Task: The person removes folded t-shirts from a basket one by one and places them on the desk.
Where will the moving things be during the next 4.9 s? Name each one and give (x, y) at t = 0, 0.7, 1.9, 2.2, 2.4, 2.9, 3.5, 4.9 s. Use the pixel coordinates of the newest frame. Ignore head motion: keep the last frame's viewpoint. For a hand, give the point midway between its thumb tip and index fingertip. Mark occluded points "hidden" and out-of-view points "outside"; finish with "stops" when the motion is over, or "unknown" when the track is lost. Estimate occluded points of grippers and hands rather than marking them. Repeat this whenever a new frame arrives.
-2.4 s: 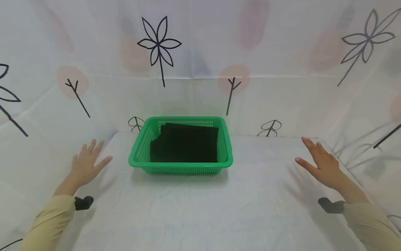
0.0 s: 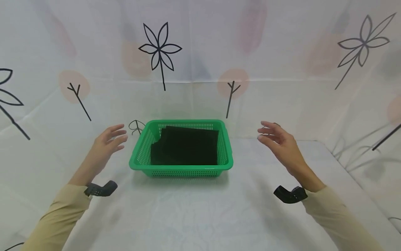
left hand: (129, 131) (143, 127) (158, 130) (162, 133) (163, 135) (165, 139) unknown
right hand: (266, 130) (244, 126) (220, 130) (217, 133) (215, 134) (212, 136) (211, 139) (211, 142)

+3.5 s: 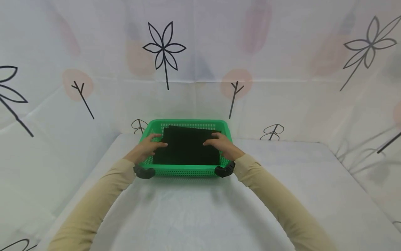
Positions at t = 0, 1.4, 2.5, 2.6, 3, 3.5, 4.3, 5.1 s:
right hand: (214, 139) (214, 142) (213, 143) (213, 143) (214, 142) (215, 140) (215, 134) (217, 131)

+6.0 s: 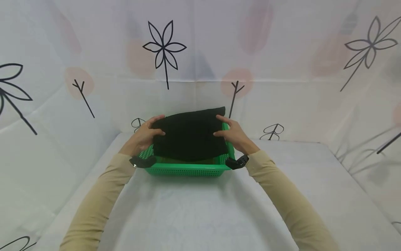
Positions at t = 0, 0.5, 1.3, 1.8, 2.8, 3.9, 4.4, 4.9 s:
black folded t-shirt: (190, 135) (193, 133) (202, 130) (212, 129) (243, 128) (276, 133) (278, 141) (275, 149)
left hand: (170, 125) (170, 123) (177, 119) (187, 117) (215, 115) (249, 121) (255, 129) (254, 139)
right hand: (222, 125) (225, 123) (237, 121) (247, 119) (280, 117) (310, 124) (309, 130) (305, 140)

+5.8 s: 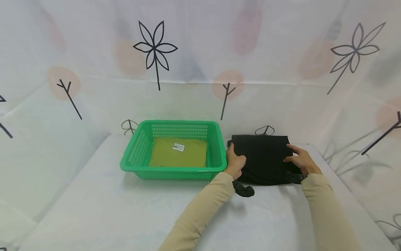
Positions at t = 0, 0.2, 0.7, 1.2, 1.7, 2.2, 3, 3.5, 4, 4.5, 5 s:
left hand: (243, 152) (242, 154) (244, 158) (244, 159) (252, 167) (258, 169) (252, 167) (240, 161) (219, 156) (201, 149) (181, 140)
right hand: (292, 152) (293, 154) (292, 161) (293, 163) (295, 163) (292, 157) (286, 156) (271, 153) (255, 149) (244, 142) (228, 136)

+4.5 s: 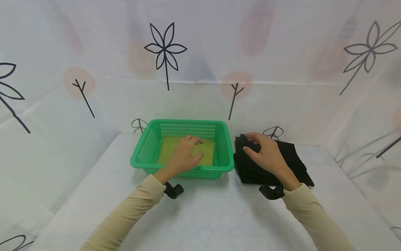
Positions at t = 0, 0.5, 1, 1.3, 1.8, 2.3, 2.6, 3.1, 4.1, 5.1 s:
left hand: (209, 148) (189, 139) (182, 132) (179, 129) (175, 127) (172, 135) (171, 137) (173, 141) (177, 145) (177, 142)
right hand: (251, 142) (236, 136) (224, 131) (219, 132) (215, 133) (212, 138) (211, 140) stops

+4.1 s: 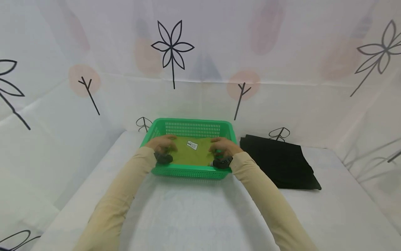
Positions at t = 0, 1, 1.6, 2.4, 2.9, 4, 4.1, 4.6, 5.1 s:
lime green folded t-shirt: (192, 151) (192, 150) (192, 146) (194, 139) (196, 135) (205, 135) (207, 136) (220, 139) (234, 146)
left hand: (182, 144) (181, 141) (179, 136) (180, 131) (180, 128) (184, 128) (186, 129) (197, 130) (211, 137)
right hand: (216, 145) (216, 143) (216, 139) (221, 133) (227, 129) (240, 129) (242, 130) (256, 135) (271, 143)

